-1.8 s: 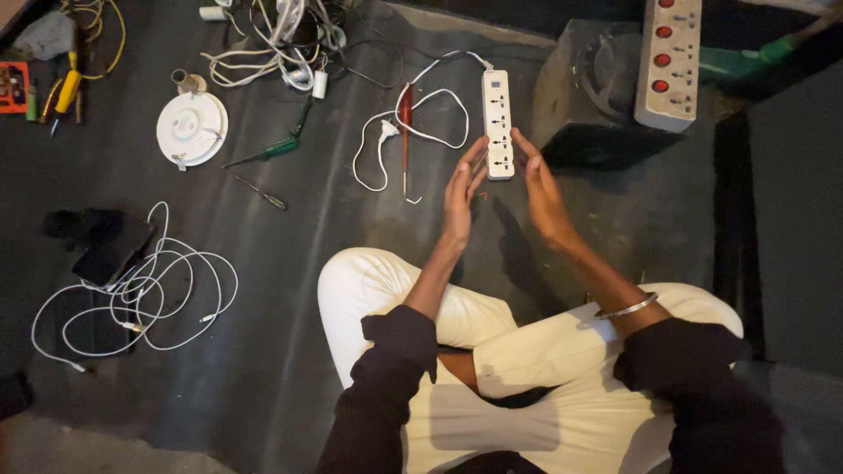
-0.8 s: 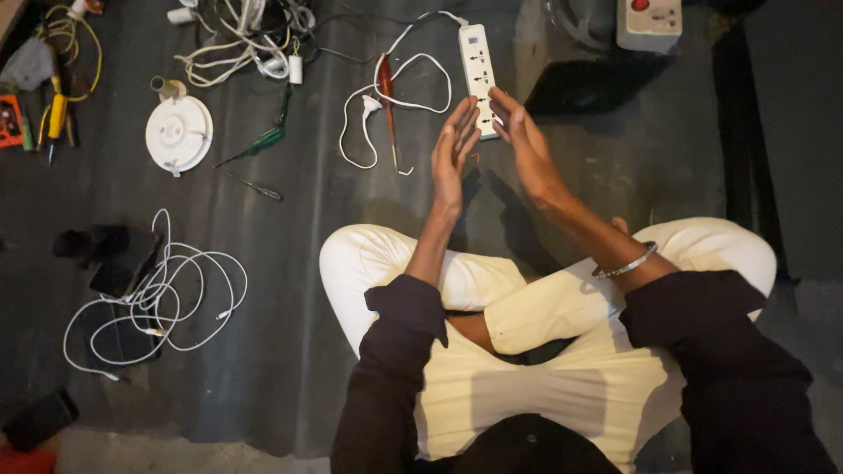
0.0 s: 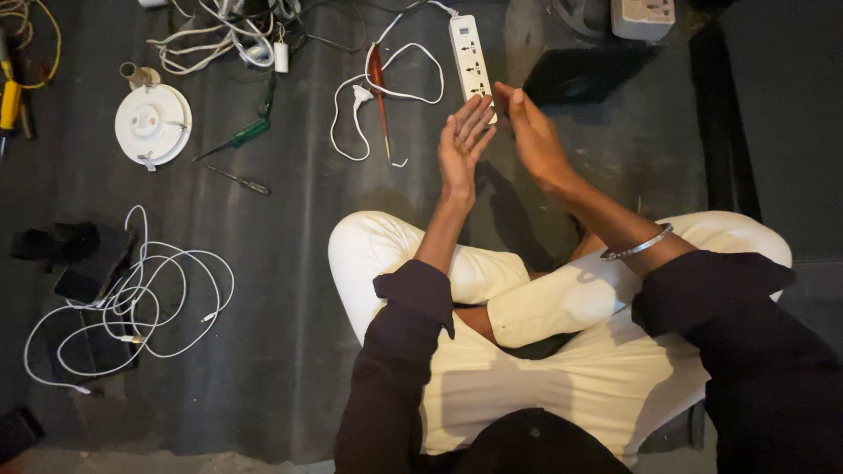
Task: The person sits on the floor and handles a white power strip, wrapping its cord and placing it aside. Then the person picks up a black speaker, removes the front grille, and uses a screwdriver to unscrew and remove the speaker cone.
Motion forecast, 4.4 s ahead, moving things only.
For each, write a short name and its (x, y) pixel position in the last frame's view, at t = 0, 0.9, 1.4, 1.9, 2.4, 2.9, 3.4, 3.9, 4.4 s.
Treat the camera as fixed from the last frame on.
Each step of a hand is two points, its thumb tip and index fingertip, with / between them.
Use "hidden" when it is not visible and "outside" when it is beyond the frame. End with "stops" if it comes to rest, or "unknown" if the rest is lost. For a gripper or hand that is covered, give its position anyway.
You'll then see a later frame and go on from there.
white power strip with cord: (472, 68) (472, 68) (472, 68) (472, 68) (472, 68) (472, 68) (472, 68) (472, 68) (488, 96)
left hand: (449, 116)/(478, 97) (448, 124)/(472, 99) (446, 131)/(471, 109) (448, 127)/(472, 107) (455, 123)/(477, 110) (468, 136)/(480, 128) (466, 141)/(477, 132) (455, 143)/(461, 131) (449, 144)/(453, 140)
right hand: (519, 93)/(498, 87) (494, 90)/(481, 87) (506, 105)/(497, 94) (528, 118)/(512, 104) (569, 102)/(535, 104) (530, 115)/(519, 114) (495, 157)/(502, 138) (482, 158)/(486, 119) (485, 173)/(491, 150)

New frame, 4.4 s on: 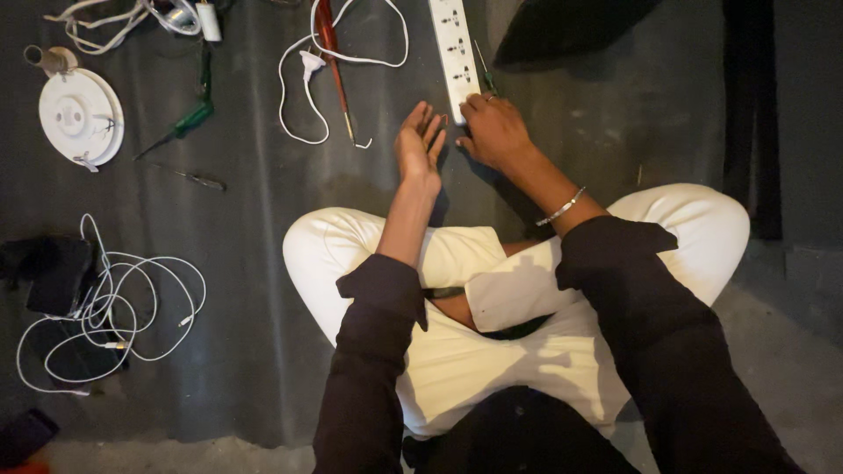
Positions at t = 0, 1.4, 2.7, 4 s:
white power strip with cord: (454, 55) (463, 85) (453, 81) (453, 121)
left hand: (418, 112)/(423, 102) (420, 115)/(424, 107) (446, 107)/(447, 104) (450, 114)/(455, 113)
right hand: (462, 144)/(467, 116) (457, 147)/(468, 107) (456, 135)/(459, 110) (489, 131)/(482, 126)

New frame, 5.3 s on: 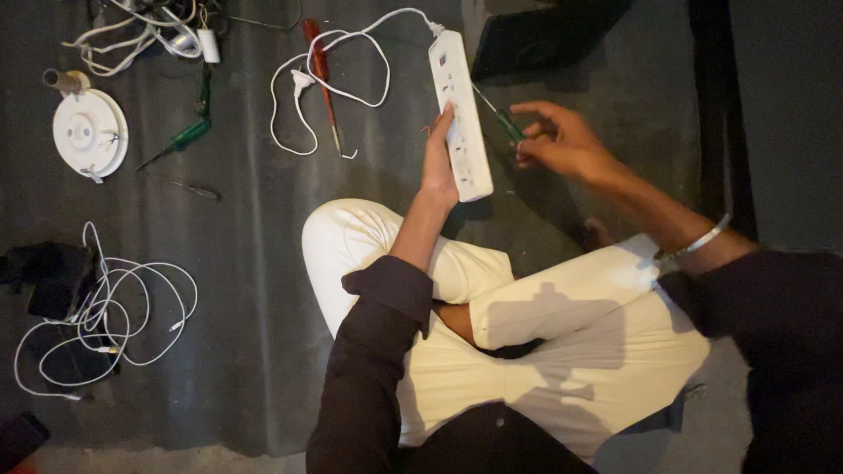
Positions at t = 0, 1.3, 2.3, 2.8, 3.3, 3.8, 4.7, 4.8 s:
white power strip with cord: (461, 116) (477, 92) (464, 98) (484, 103) (483, 117) (508, 99) (457, 108) (451, 109)
small green-handled screwdriver: (501, 117) (531, 110) (516, 137) (545, 94) stops
left hand: (453, 105)/(469, 104) (448, 103)/(487, 82) (448, 105)/(455, 85) (472, 112)/(478, 95) (420, 94)/(359, 66) (447, 101)/(424, 60) (443, 110)/(462, 95) (426, 104)/(450, 89)
right hand: (520, 148)/(513, 112) (536, 144)/(538, 119) (517, 156)/(517, 121) (503, 116)/(498, 101) (515, 170)/(506, 112) (519, 165)/(511, 88) (523, 116)/(486, 127) (538, 105)/(480, 134)

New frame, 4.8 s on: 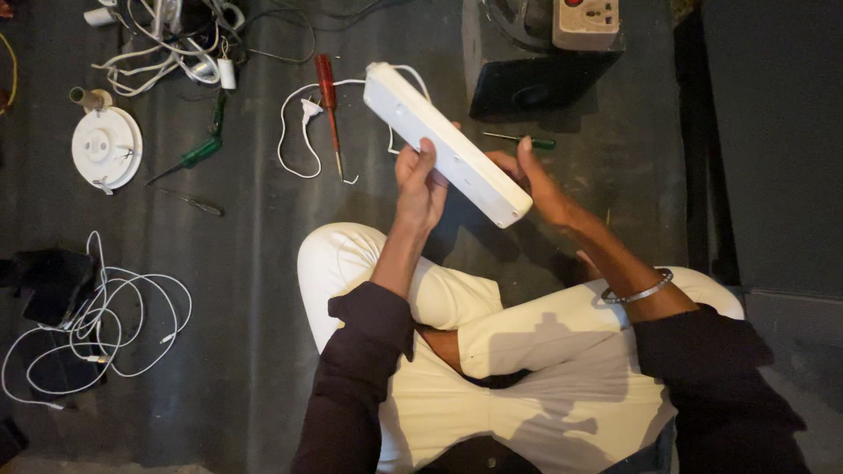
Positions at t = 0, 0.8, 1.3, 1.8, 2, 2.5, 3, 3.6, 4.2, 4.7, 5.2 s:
white power strip with cord: (447, 145) (431, 140) (446, 140) (444, 163) (450, 153) (420, 132) (451, 158) (460, 150) (526, 119) (509, 140) (512, 159)
left hand: (424, 140)/(447, 127) (446, 149)/(426, 131) (452, 152)/(440, 138) (424, 150)/(433, 134) (437, 159)/(431, 137) (433, 143)/(405, 129) (428, 140)/(434, 128) (433, 156)/(439, 135) (493, 180)/(492, 165) (459, 159)/(464, 144) (465, 162)/(467, 146)
right hand: (527, 145)/(473, 169) (464, 207)/(459, 171) (510, 156)/(512, 143) (504, 156)/(490, 146) (490, 184)/(483, 161) (472, 201)/(467, 195) (505, 162)/(496, 151) (483, 176)/(490, 116) (540, 128)/(557, 101) (521, 148)/(535, 111) (569, 107)/(544, 128)

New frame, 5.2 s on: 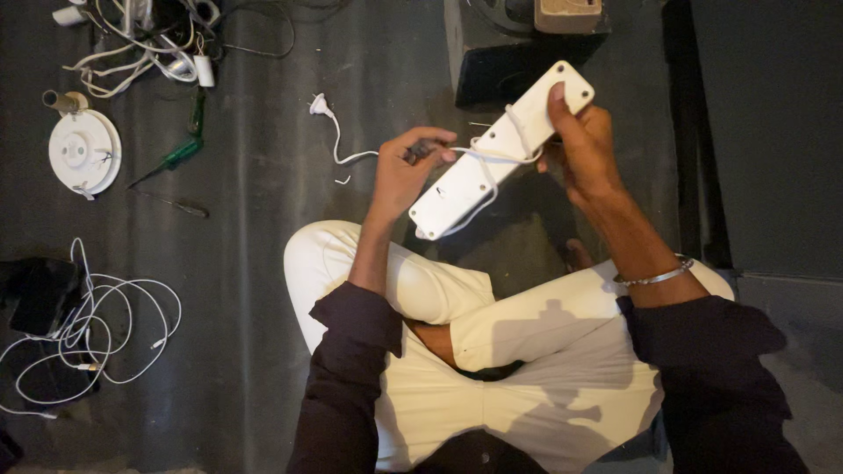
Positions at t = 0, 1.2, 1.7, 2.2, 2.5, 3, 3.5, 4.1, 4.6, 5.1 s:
white power strip with cord: (501, 149) (538, 103) (515, 131) (475, 138) (473, 122) (462, 127) (468, 87) (512, 53) (483, 78) (447, 118)
left hand: (453, 152)/(455, 136) (421, 154)/(443, 130) (430, 133)/(435, 124) (479, 175)/(438, 112) (444, 157)/(442, 149) (435, 138)/(435, 128) (458, 146)/(455, 140) (486, 166)/(497, 142) (467, 163)/(479, 143) (468, 153)/(469, 143)
right hand: (557, 93)/(533, 115) (574, 89)/(620, 62) (577, 85)/(570, 89) (548, 103)/(520, 110) (540, 114)/(542, 95) (498, 190)/(502, 142) (492, 166)/(515, 121) (535, 116)/(564, 86) (510, 134)/(535, 114) (488, 182)/(493, 146)

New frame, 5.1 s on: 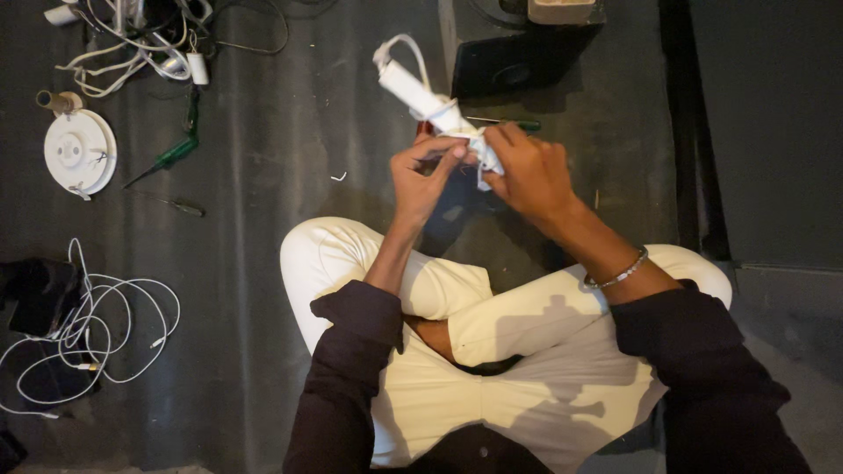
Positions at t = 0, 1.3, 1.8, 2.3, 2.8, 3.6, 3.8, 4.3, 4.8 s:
white power strip with cord: (441, 115) (412, 135) (436, 142) (472, 154) (466, 160) (451, 153) (462, 153) (470, 163) (463, 171)
left hand: (463, 149)/(463, 139) (453, 147)/(428, 123) (475, 167)/(438, 123) (486, 175)/(467, 134) (475, 159)/(470, 132) (463, 145)/(452, 121) (479, 159)/(461, 125) (480, 160)/(483, 146) (438, 153)/(481, 138)
right hand: (484, 179)/(487, 142) (465, 172)/(464, 147) (494, 136)/(494, 119) (503, 131)/(501, 113) (485, 144)/(495, 100) (508, 121)/(496, 162) (518, 113)/(501, 152) (542, 96)/(531, 88) (492, 141)/(488, 118)

